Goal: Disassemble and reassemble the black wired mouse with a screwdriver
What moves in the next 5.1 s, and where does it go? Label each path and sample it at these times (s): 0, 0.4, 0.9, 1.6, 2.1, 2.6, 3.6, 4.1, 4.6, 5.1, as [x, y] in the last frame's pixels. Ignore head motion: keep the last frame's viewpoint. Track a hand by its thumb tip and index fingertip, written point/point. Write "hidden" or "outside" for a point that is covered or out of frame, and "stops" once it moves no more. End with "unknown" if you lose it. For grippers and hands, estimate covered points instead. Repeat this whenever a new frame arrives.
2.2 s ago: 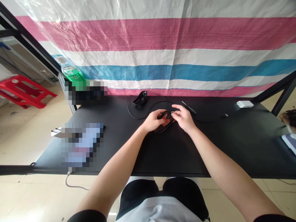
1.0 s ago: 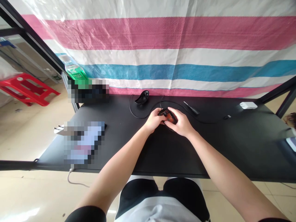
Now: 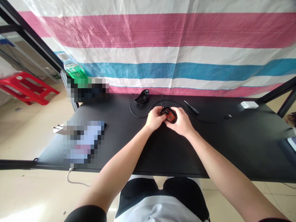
left hand: [166, 117]/[164, 109] [166, 117]/[164, 110] [160, 112]/[159, 105] [154, 113]/[155, 109] [154, 113]/[154, 109] [155, 113]/[154, 109] [154, 112]/[153, 107] [151, 112]/[150, 113] [153, 111]/[154, 108] [158, 113]/[157, 117]
right hand: [165, 121]/[169, 110] [165, 121]/[169, 109] [166, 119]/[170, 111] [167, 120]/[171, 113] [167, 120]/[171, 113] [167, 121]/[171, 113] [164, 123]/[168, 112] [163, 127]/[166, 115] [171, 118]/[170, 114] [170, 118]/[172, 122]

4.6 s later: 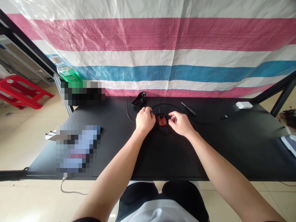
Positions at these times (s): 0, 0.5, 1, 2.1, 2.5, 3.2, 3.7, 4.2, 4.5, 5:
black wired mouse base with orange circuit board: [163, 122] [164, 122] [164, 122] [165, 121] [165, 121] [165, 121] [165, 121] [162, 120] [163, 120] [166, 115]
black mouse top shell: [139, 99] [139, 99] [140, 99] [165, 105] [166, 105] [166, 116] [166, 115] [166, 115] [165, 115] [171, 111]
left hand: [150, 114]/[152, 111] [156, 115]/[155, 119] [142, 110]/[139, 102] [155, 111]/[156, 109] [156, 106]/[154, 109] [155, 106]/[157, 108] [157, 123]/[156, 108] [165, 127]/[160, 108] [164, 124]/[158, 108] [161, 114]/[156, 104]
right hand: [169, 120]/[167, 116] [168, 121]/[170, 124] [168, 120]/[171, 124] [170, 115]/[173, 105] [168, 117]/[176, 100] [164, 121]/[169, 105] unknown

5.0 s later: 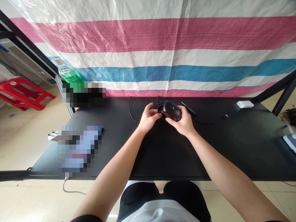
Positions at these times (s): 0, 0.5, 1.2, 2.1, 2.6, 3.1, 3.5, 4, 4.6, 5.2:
black wired mouse base with orange circuit board: [166, 115] [165, 117] [160, 114] stops
black mouse top shell: [172, 111] [168, 114] [169, 112] [173, 107] [176, 104] [167, 107] [165, 109] [166, 108] [164, 109] [162, 110]
left hand: [161, 114]/[156, 105] [160, 111]/[159, 114] [164, 120]/[162, 109] [164, 119]/[159, 109] [165, 118]/[158, 109] stops

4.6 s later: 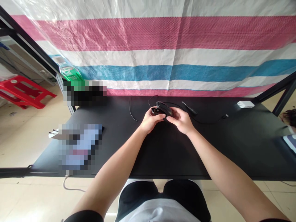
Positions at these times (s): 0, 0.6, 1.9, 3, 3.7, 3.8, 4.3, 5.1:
black mouse top shell: [164, 109] [163, 109] [161, 110] [162, 110] [161, 111] [161, 112] stops
left hand: [166, 115]/[160, 109] [166, 116]/[160, 109] [165, 116]/[159, 105] [162, 116]/[157, 101] [149, 101]/[154, 109] [151, 102]/[155, 109] [151, 104]/[151, 110] [154, 104]/[156, 107]
right hand: [166, 118]/[168, 109] [166, 119]/[166, 108] [165, 122]/[166, 111] [172, 107]/[168, 117] [169, 115]/[169, 116] [170, 115]/[169, 116] [168, 117]/[170, 120] [168, 117]/[169, 121]

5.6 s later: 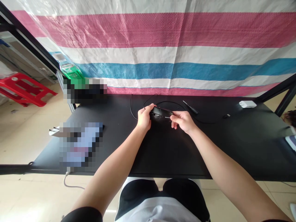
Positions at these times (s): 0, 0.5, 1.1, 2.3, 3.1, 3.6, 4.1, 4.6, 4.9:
black wired mouse base with orange circuit board: [161, 117] [161, 117] [161, 115] [163, 114] [163, 114] [164, 110] [164, 112] stops
black mouse top shell: [161, 113] [161, 114] [161, 112] [163, 110] [163, 110] [164, 106] [164, 109] stops
right hand: [168, 117]/[170, 121] [168, 117]/[169, 120] [169, 116]/[167, 117] [172, 113]/[172, 117] [171, 113]/[172, 117] [174, 111]/[175, 116] [171, 117]/[169, 109] [174, 109]/[171, 108] [165, 120]/[169, 107]

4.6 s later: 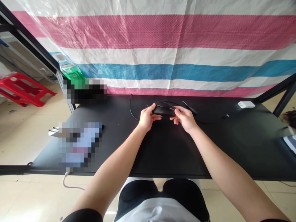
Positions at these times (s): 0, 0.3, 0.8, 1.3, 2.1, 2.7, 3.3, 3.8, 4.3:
black wired mouse base with orange circuit board: [163, 114] [164, 114] [172, 107] [171, 109] [149, 103] [158, 107] [157, 107] [157, 109] [161, 110]
black mouse top shell: [163, 110] [164, 111] [172, 109] [171, 110] [149, 105] [158, 109] [157, 108] [157, 110] [160, 112]
left hand: [156, 103]/[157, 109] [156, 104]/[157, 110] [155, 101]/[159, 112] [158, 103]/[161, 109] [144, 101]/[147, 104] [154, 104]/[154, 107] [157, 104]/[155, 106] [160, 107]/[157, 108] [162, 108]/[160, 110]
right hand: [173, 109]/[170, 108] [165, 121]/[169, 107] [179, 102]/[172, 113] [178, 104]/[172, 115] [193, 102]/[191, 104] [179, 109]/[176, 108] [179, 109]/[177, 111] [169, 114]/[169, 118] [169, 114]/[170, 118]

